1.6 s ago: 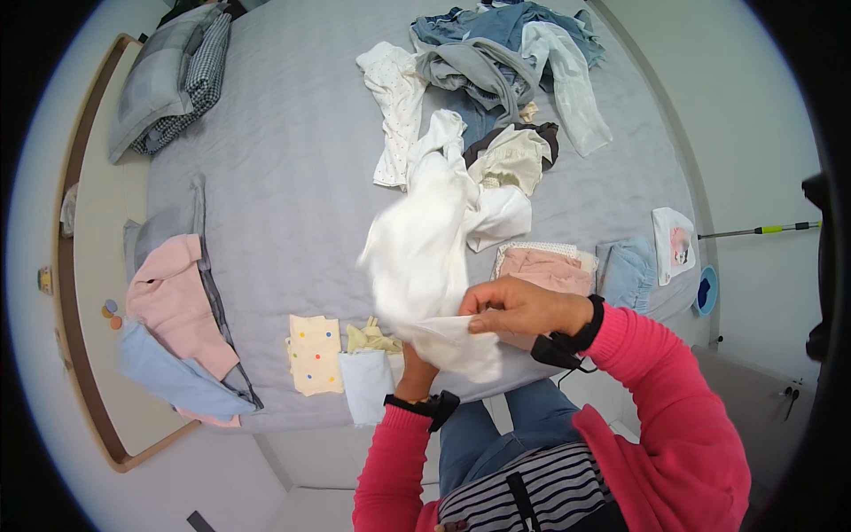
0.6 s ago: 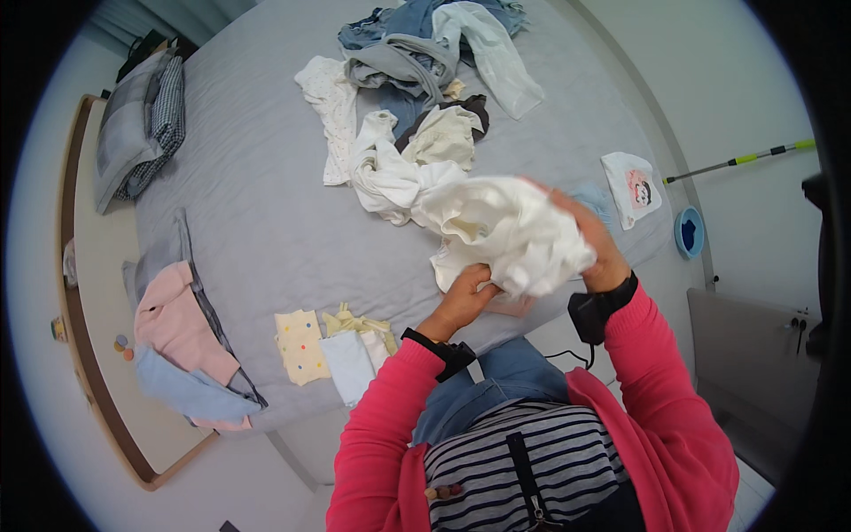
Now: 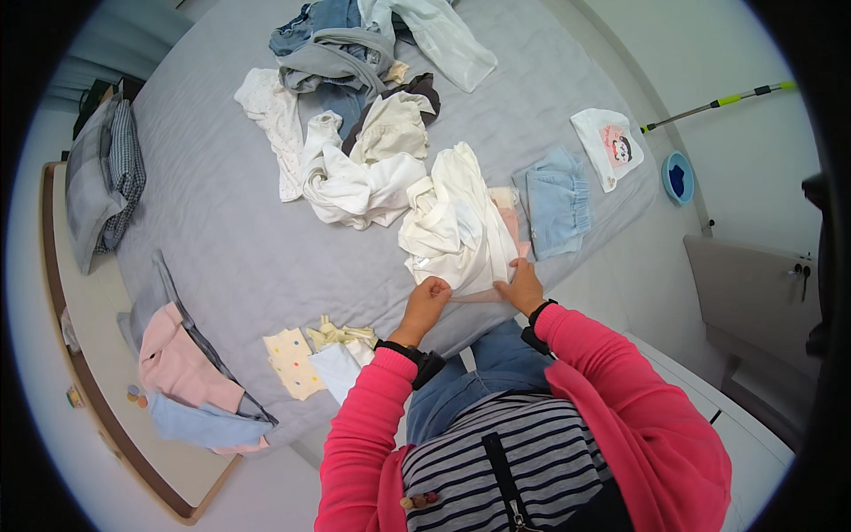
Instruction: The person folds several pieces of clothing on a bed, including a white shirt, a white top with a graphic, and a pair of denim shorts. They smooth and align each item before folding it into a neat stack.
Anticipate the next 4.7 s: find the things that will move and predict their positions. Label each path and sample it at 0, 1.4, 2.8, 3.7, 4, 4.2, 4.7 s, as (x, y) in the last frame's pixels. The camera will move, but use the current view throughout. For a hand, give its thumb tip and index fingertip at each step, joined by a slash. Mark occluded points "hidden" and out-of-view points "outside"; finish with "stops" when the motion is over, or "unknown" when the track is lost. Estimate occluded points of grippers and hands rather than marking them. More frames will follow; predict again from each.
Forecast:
white shirt with blue lettering: (456, 229) (444, 302) (532, 267) (439, 311) (455, 277) (437, 238) (357, 312)
left hand: (449, 291)/(447, 290) (374, 279)/(374, 292) (519, 369)/(532, 329) (389, 306)/(402, 271) (391, 310)/(383, 298) (351, 289)/(367, 271) (395, 334)/(376, 279)
right hand: (500, 282)/(512, 272) (518, 240)/(519, 231) (477, 305)/(473, 208) (474, 289)/(448, 267) (562, 272)/(532, 249) (559, 163)/(549, 134) (423, 326)/(407, 308)

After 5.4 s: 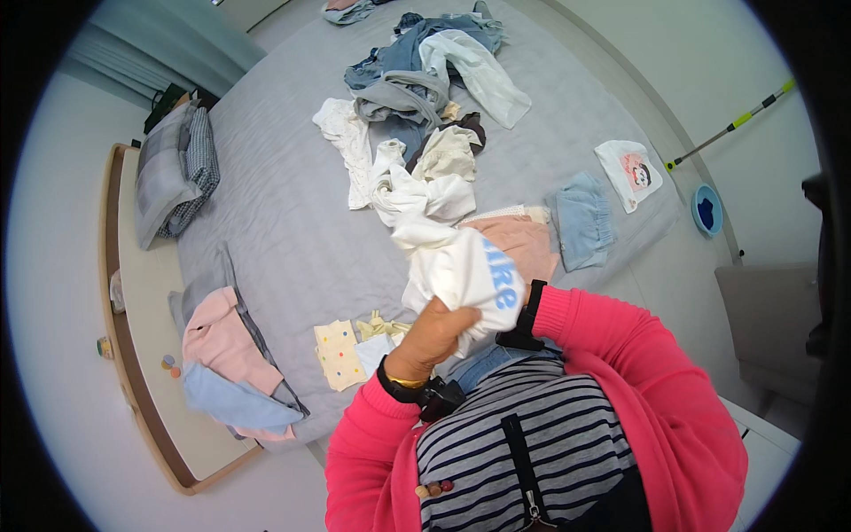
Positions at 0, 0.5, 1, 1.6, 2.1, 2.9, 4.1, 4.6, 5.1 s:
white shirt with blue lettering: (463, 270) (496, 273) (421, 241) (467, 266) (444, 272) (465, 260) (419, 255) (429, 262) (458, 252)
left hand: (477, 314)/(482, 269) (497, 326)/(505, 279) (353, 268)/(353, 251) (450, 263)/(462, 248) (451, 295)/(450, 258) (412, 284)/(416, 261) (313, 274)/(311, 271) (333, 275)/(333, 273) (403, 290)/(404, 287)
right hand: (465, 277)/(438, 252) (500, 235)/(461, 227) (502, 231)/(484, 207) (479, 335)/(466, 319) (469, 256)/(458, 266) (487, 252)/(464, 242) (509, 262)/(515, 248) (527, 220)/(520, 209) (537, 199)/(515, 159)

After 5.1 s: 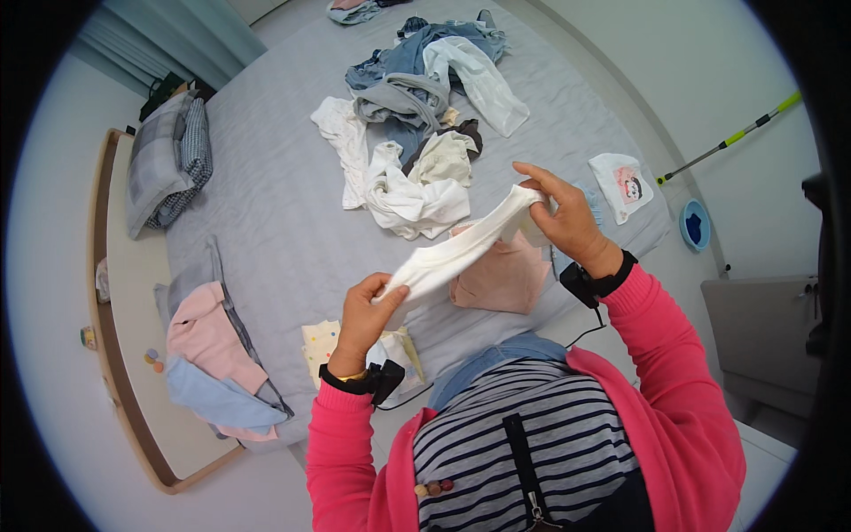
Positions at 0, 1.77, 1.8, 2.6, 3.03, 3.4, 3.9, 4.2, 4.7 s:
white shirt with blue lettering: (459, 253) (447, 237) (449, 237) (436, 243) (455, 281) (490, 210) (500, 269) (501, 264) (501, 250)
left hand: (401, 289)/(401, 287) (442, 263)/(445, 240) (440, 267)/(446, 243) (384, 271)/(379, 254) (417, 291)/(416, 257) (451, 240)/(446, 216) (468, 324)/(471, 315) (471, 314)/(466, 306) (485, 303)/(492, 272)
right hand: (538, 204)/(520, 164) (458, 296)/(439, 256) (462, 299)/(440, 257) (478, 250)/(466, 231) (502, 276)/(477, 255) (540, 202)/(534, 190) (528, 326)/(521, 316) (528, 297)/(527, 285) (519, 293)/(511, 269)

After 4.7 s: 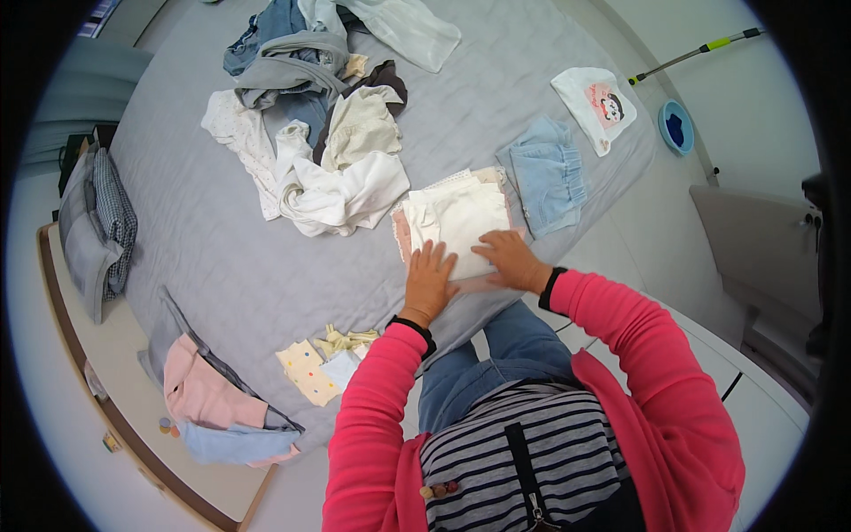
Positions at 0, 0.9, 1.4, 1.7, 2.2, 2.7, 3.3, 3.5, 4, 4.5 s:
white shirt with blue lettering: (459, 222) (466, 267) (463, 264) (460, 256) (445, 287) (381, 368) (351, 382) (361, 375) (369, 370) (368, 358)
left hand: (454, 288)/(454, 253) (441, 304)/(437, 293) (447, 288)/(417, 276) (432, 266)/(426, 269) (422, 297)/(416, 285) (379, 387)/(373, 372) (384, 391)/(356, 399) (360, 373)/(339, 377) (376, 384)/(353, 385) (391, 356)/(363, 349)
right hand: (492, 271)/(476, 246) (508, 283)/(501, 271) (498, 255)/(507, 233) (492, 240)/(499, 222) (471, 264)/(469, 251) (388, 336)/(384, 321) (373, 352)/(362, 337) (384, 358)/(383, 343) (389, 364)/(388, 349) (363, 237)/(353, 220)

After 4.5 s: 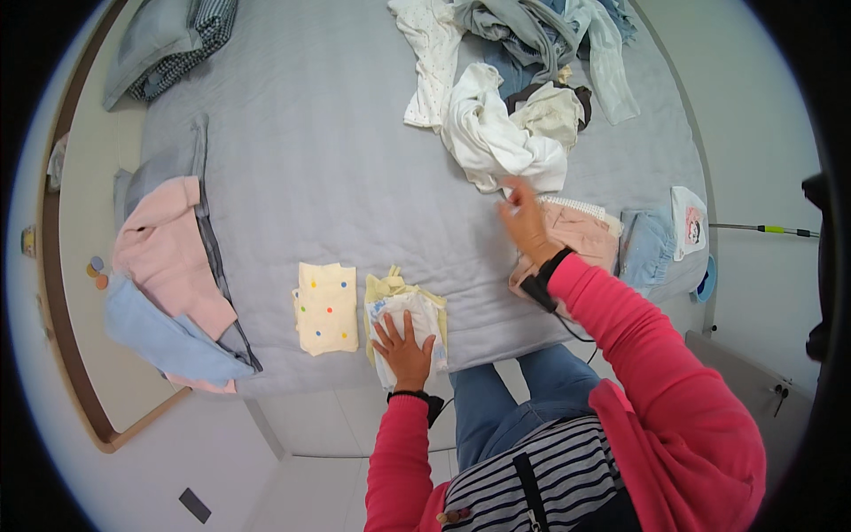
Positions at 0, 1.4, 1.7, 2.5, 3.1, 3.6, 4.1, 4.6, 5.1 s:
white shirt with blue lettering: (410, 326) (718, 517) stops
white lace-trimmed top with graphic: (495, 137) (552, 194) (569, 193) (599, 241) (536, 243) (579, 250) (609, 268) (624, 248) (610, 230)
left hand: (432, 337)/(407, 314) (514, 225)/(510, 232) (550, 203)/(551, 229) (628, 340)/(633, 248) (607, 272)/(593, 224) (574, 269)/(575, 248) (674, 370)/(674, 350) (621, 284)/(623, 254) (634, 320)/(633, 279)
right hand: (501, 202)/(504, 181) (723, 167)/(690, 166) (769, 184)/(740, 159) (707, 233)/(682, 239) (658, 264)/(644, 262) (714, 207)/(696, 200) (623, 290)/(606, 260) (665, 270)/(669, 235) (632, 244)/(635, 213)

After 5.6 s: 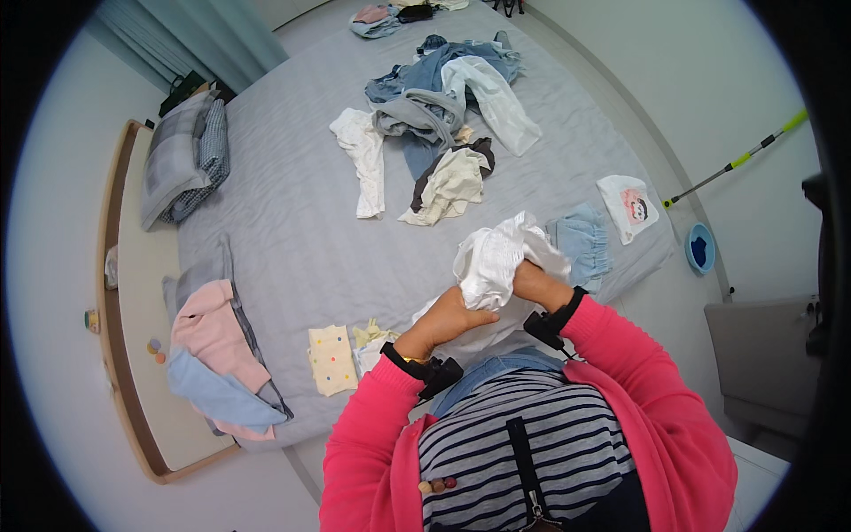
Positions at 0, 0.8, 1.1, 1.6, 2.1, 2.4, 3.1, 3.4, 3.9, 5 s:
white lace-trimmed top with graphic: (499, 259) (494, 263) (483, 255) (494, 265) (503, 263) (488, 274) (396, 277) (395, 275) (422, 274) (468, 258)
left hand: (496, 320)/(496, 288) (494, 302)/(491, 266) (478, 281)/(472, 251) (493, 295)/(489, 267) (500, 303)/(493, 267) (476, 293)/(484, 264) (338, 272)/(348, 262) (334, 273)/(341, 262) (372, 266)/(391, 260) (425, 283)/(432, 269)
right hand: (484, 271)/(474, 248) (492, 268)/(484, 254) (482, 282)/(470, 263) (486, 276)/(481, 261) (484, 279)/(473, 247) (503, 251)/(481, 251) (541, 226)/(533, 221) (546, 217)/(531, 216) (576, 182)/(548, 182) (524, 184)/(499, 186)

